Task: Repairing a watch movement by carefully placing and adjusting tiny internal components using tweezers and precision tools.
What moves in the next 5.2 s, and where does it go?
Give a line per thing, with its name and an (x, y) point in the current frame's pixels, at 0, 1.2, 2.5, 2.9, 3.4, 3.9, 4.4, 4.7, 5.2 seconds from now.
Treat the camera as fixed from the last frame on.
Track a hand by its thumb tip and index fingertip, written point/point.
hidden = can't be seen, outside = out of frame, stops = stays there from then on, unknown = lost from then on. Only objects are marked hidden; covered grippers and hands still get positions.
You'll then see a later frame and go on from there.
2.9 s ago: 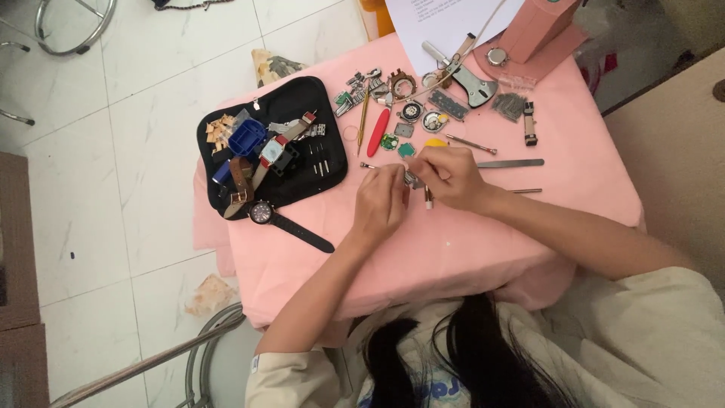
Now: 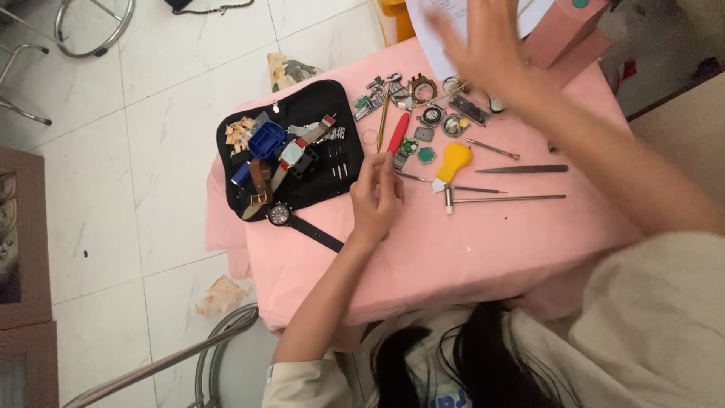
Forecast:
left hand: (389, 165)/(398, 165) (416, 177)/(419, 172) (416, 177)/(421, 178) (414, 176)/(421, 176) (411, 174)/(421, 180) (414, 173)/(424, 183) (434, 190)/(425, 166) (431, 186)/(424, 173) (424, 181)/(419, 177)
right hand: (428, 44)/(442, 7) (424, 162)/(428, 164) (428, 159)/(430, 170) (431, 155)/(432, 170) (428, 157)/(432, 172) (428, 158)/(432, 172) (422, 164)/(431, 172) (423, 163)/(430, 169) (418, 169)/(426, 169)

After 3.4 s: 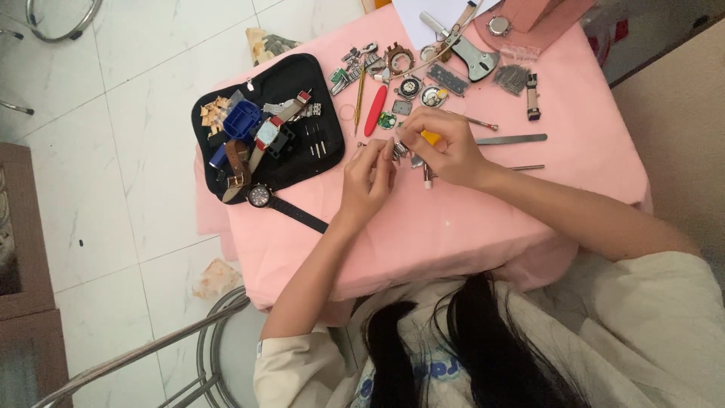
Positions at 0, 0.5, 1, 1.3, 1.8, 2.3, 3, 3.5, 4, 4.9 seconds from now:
left hand: (385, 149)/(397, 155) (388, 148)/(399, 158) (409, 165)/(399, 141) (407, 161)/(399, 148) (401, 157)/(395, 152) (402, 158)/(394, 147) (399, 154)/(393, 143) (383, 146)/(389, 142) (383, 148)/(395, 152) (387, 151)/(394, 152)
right hand: (401, 132)/(406, 147) (400, 132)/(406, 147) (396, 139)/(406, 147) (397, 138)/(405, 144) (393, 144)/(401, 144) (397, 140)/(402, 141) (395, 140)/(399, 136) (396, 140)/(395, 142) (395, 148)/(398, 150) (399, 145)/(403, 143)

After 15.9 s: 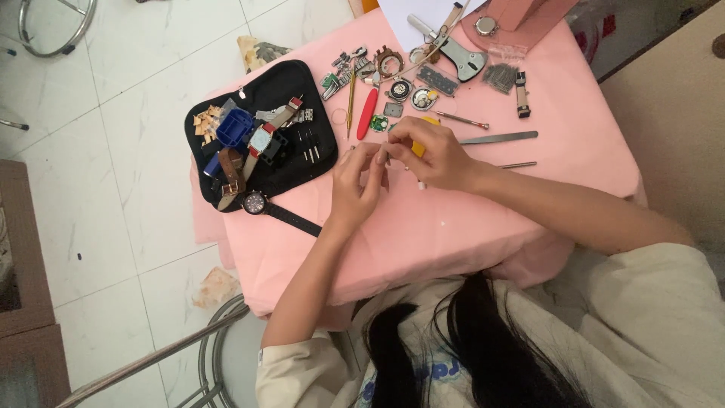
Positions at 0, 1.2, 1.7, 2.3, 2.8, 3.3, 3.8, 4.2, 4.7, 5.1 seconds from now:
right hand: (391, 146)/(390, 146) (387, 151)/(390, 152) (387, 149)/(392, 149) (392, 144)/(390, 147) (390, 150)/(394, 151) (390, 149)/(396, 153) (392, 150)/(388, 147) (386, 161)/(390, 159) (389, 149)/(392, 152) (390, 148)/(394, 154)

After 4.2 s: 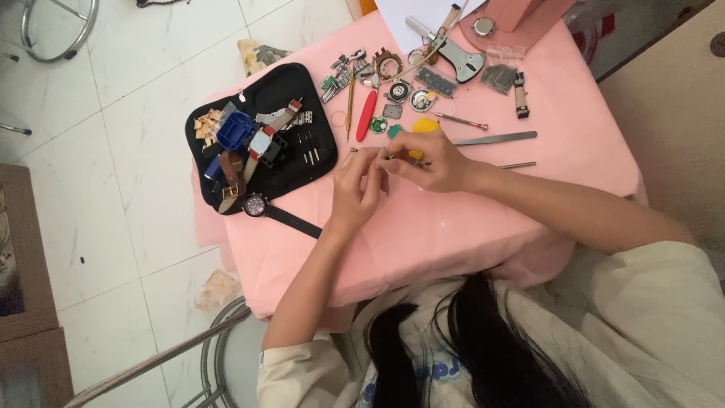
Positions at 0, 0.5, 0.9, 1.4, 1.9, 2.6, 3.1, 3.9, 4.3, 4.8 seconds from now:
small metal watch part: (382, 158) (382, 152) (383, 150) (382, 149) (381, 146) (382, 154) (381, 146) stops
right hand: (386, 162)/(389, 160) (388, 150)/(391, 153) (389, 150)/(394, 156) (389, 148)/(393, 149) (390, 145)/(393, 149) (383, 159)/(386, 156) (389, 143)/(391, 149) (388, 146)/(391, 156) (393, 136)/(396, 155) (385, 152)/(385, 153)

